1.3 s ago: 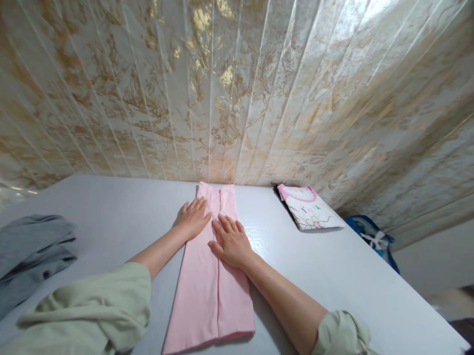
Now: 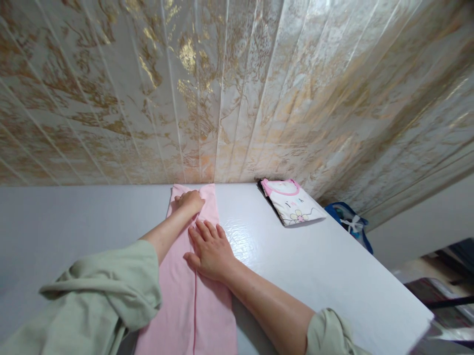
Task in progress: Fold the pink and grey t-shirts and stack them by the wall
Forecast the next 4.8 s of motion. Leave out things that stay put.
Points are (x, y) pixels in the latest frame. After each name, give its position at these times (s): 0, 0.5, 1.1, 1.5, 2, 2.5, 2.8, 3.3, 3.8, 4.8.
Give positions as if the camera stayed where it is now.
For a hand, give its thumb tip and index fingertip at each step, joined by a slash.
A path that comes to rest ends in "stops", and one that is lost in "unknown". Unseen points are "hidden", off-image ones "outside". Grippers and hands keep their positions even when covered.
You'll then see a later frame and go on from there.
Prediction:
left hand: (203, 199)/(199, 200) (203, 200)/(205, 196) (204, 235)/(207, 217) (206, 235)/(207, 218) (205, 236)/(206, 222) (206, 235)/(204, 219) (208, 235)/(205, 216) (208, 325)/(211, 279) outside outside
right hand: (184, 255)/(189, 228) (188, 249)/(191, 229) (207, 215)/(206, 206) (208, 196)/(210, 189) (169, 205)/(170, 196) (180, 192)/(183, 184) (207, 202)/(207, 193) (204, 203)/(207, 192) (198, 335)/(189, 290) outside

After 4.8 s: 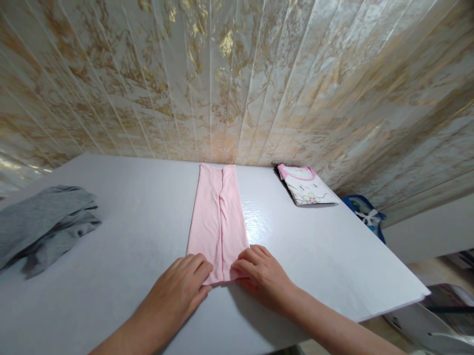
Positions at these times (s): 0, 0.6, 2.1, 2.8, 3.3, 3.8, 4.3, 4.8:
left hand: (205, 285)/(208, 283) (213, 275)/(218, 278) (216, 258)/(216, 264) (216, 250)/(219, 235) (193, 243)/(197, 242) (207, 234)/(203, 214) (197, 214)/(201, 210) (200, 212)/(205, 207)
right hand: (240, 275)/(234, 274) (236, 268)/(229, 268) (221, 193)/(218, 191) (222, 220)/(222, 202) (220, 247)/(222, 222) stops

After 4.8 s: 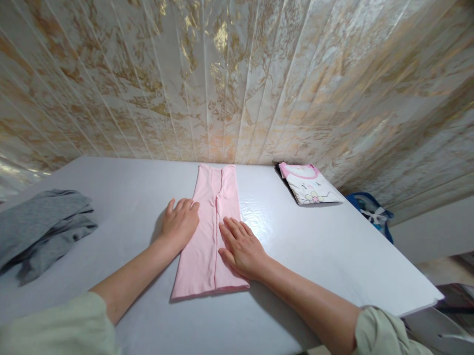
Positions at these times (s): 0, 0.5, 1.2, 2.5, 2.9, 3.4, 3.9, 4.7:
left hand: (199, 214)/(205, 209) (217, 229)/(218, 227) (214, 228)/(219, 230) (219, 285)/(224, 260) (203, 204)/(209, 197) (204, 210)/(216, 206) (200, 246)/(209, 249) (188, 272)/(194, 280)

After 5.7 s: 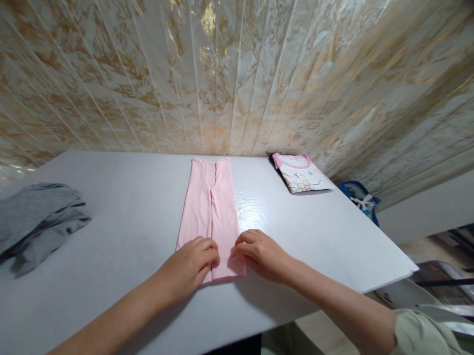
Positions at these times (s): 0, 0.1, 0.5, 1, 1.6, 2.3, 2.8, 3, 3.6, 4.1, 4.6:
pink t-shirt: (210, 222) (210, 222) (210, 225) (211, 224) (213, 216) (211, 216) (209, 205) stops
left hand: (207, 262)/(216, 270) (207, 274)/(220, 275) (191, 291)/(201, 281) (201, 271)/(210, 273) (201, 254)/(210, 260) (201, 194)/(204, 193) (195, 176)/(194, 175) (192, 179)/(190, 176) (187, 178)/(186, 175) stops
right hand: (240, 255)/(229, 259) (242, 266)/(230, 268) (237, 271)/(233, 274) (236, 255)/(226, 255) (210, 229)/(203, 237) (224, 198)/(223, 198) (227, 182)/(226, 182) (228, 181)/(228, 184) (229, 180)/(230, 179) (229, 178)/(229, 180) (229, 174)/(227, 176)

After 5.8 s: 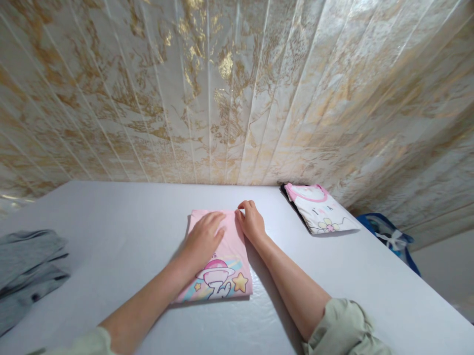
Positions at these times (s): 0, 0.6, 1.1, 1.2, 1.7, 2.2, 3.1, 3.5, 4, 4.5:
pink t-shirt: (217, 256) (217, 256) (213, 256) (213, 256) (214, 262) (228, 211) (225, 256) stops
left hand: (218, 227)/(223, 217) (208, 227)/(207, 213) (194, 214)/(200, 208) (194, 215)/(200, 212) (195, 221)/(198, 217) (200, 184)/(201, 182) (211, 289)/(214, 288) (228, 274)/(231, 275) (229, 261)/(228, 266) (228, 272)/(234, 277)
right hand: (239, 211)/(237, 210) (223, 225)/(224, 211) (237, 215)/(236, 208) (237, 218)/(235, 214) (237, 220)/(234, 216) (256, 179)/(248, 178) (252, 281)/(242, 279) (244, 273)/(239, 271) (250, 267)/(242, 269) (245, 273)/(235, 270)

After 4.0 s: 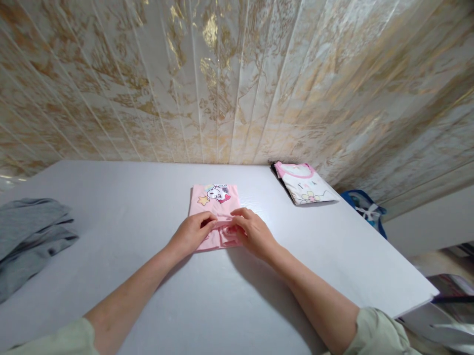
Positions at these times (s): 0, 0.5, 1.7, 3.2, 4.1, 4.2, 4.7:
left hand: (219, 223)/(218, 228) (218, 231)/(224, 236) (221, 235)/(227, 234) (210, 237)/(212, 234) (195, 238)/(203, 239) (194, 241)/(202, 243) (193, 235)/(187, 241)
right hand: (237, 228)/(230, 230) (233, 233)/(225, 231) (236, 234)/(226, 230) (225, 235)/(223, 231) (228, 234)/(224, 236) stops

